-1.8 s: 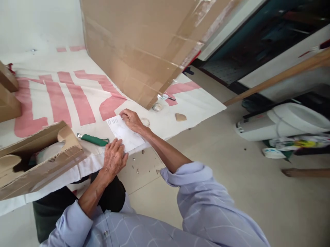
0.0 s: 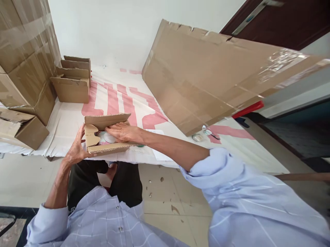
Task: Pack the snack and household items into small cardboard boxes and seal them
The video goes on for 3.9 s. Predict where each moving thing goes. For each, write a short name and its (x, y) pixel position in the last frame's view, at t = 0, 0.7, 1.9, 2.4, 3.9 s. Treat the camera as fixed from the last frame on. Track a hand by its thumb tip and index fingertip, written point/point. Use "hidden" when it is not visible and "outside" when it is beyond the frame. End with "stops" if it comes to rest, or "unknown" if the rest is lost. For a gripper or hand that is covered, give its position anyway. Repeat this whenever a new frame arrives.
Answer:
small open cardboard box: (107, 135) (105, 133) (136, 173) stops
pink wipes pack: (107, 137) (125, 110) (123, 110) (107, 107) (119, 60)
left hand: (99, 155)/(85, 122) (97, 144)/(84, 115) (125, 132)/(103, 92) (104, 109)/(98, 104) (73, 13)/(96, 58)
right hand: (115, 140)/(106, 134) (132, 113)/(126, 96) (173, 127)/(142, 105) (132, 110)/(122, 103) (149, 82)/(146, 42)

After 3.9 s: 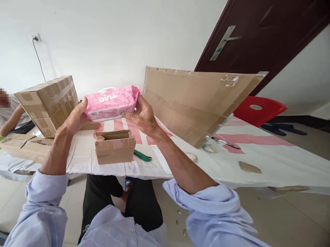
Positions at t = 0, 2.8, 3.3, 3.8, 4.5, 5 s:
small open cardboard box: (115, 147) hidden (92, 111) stops
right hand: (119, 113)/(121, 96) (142, 157)/(141, 153) (142, 156)/(140, 152) (141, 154)/(141, 151) (140, 153)/(141, 148) (144, 154)/(146, 149)

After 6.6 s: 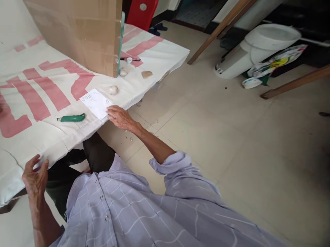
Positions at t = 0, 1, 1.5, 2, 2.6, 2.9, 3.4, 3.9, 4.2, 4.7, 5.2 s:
small cardboard box with torn seam: outside outside outside outside (4, 187) (11, 182) (27, 173) (40, 161) (48, 160) (12, 183) (24, 173)
small white sticker: hidden hidden hidden hidden hidden hidden hidden hidden hidden outside (4, 179)
left hand: (47, 159)/(41, 155) (33, 188)/(22, 183) outside outside outside outside (27, 195)/(6, 177) (42, 188)/(4, 173) (59, 185)/(30, 169) (56, 181)/(12, 166) (55, 177)/(11, 158)
right hand: (107, 116)/(105, 113) (82, 131)/(80, 127) (83, 132)/(81, 128) (83, 131)/(81, 128) (83, 130)/(80, 127) (82, 130)/(80, 126) (83, 130)/(81, 125) (62, 135)/(60, 127) (61, 138)/(59, 130) (16, 173)/(1, 180) (23, 160)/(37, 160)

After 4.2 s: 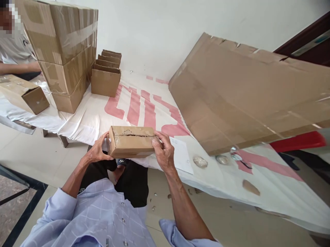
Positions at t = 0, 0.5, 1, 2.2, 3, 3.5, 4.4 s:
small cardboard box with torn seam: (133, 141) (134, 137) (138, 138) (129, 132) (123, 130) (120, 131) (129, 137)
small white sticker: hidden (129, 135) (137, 132) (193, 137) (183, 136) (184, 136) (187, 136)
left hand: (115, 159)/(110, 130) (125, 158)/(124, 123) (131, 157)/(134, 122) (118, 149)/(114, 119) (116, 146)/(106, 124) (112, 147)/(105, 127) (111, 147)/(109, 126)
right hand: (153, 139)/(153, 133) (147, 137)/(141, 132) (142, 131)/(143, 138) (193, 138)/(191, 139) (186, 137)/(181, 137) (188, 137)/(183, 138) (159, 139)/(156, 139)

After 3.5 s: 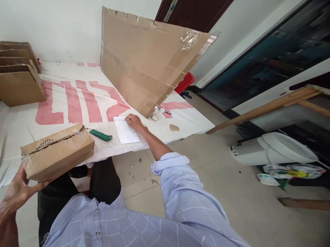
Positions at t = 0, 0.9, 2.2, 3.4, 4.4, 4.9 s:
small cardboard box with torn seam: (58, 152) (63, 159) (55, 166) (58, 156) stops
left hand: (52, 180)/(39, 156) (46, 184)/(34, 159) (40, 181)/(34, 155) (36, 160)/(31, 149) unknown
right hand: (127, 118)/(125, 121) (97, 142)/(95, 142) (79, 151)/(80, 152) (144, 121)/(144, 123) (142, 121)/(140, 123) (150, 122)/(148, 119)

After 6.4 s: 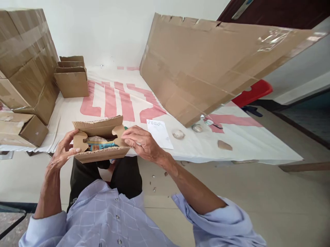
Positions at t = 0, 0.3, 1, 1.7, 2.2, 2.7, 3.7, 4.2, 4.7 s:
small cardboard box with torn seam: (101, 140) (102, 146) (101, 146) (102, 138) (102, 138) (102, 138) (102, 138) (102, 138) (99, 124)
blue snack packet: (101, 144) (102, 147) (100, 146) (104, 117) (91, 82) (94, 96) (102, 54) (77, 102) (74, 98)
left hand: (81, 148)/(80, 130) (87, 157)/(82, 129) (86, 160)/(80, 127) (87, 126)/(90, 113) (72, 85)/(76, 91) (84, 97)/(83, 101) (73, 63)/(77, 63) (70, 100)/(68, 105) (64, 91)/(63, 93)
right hand: (124, 141)/(117, 141) (118, 156)/(116, 156) (107, 140)/(109, 144) (118, 105)/(121, 106) (109, 88)/(108, 91) (103, 100)/(108, 101) (126, 64)/(125, 65) (119, 116)/(116, 114) (111, 118)/(118, 124)

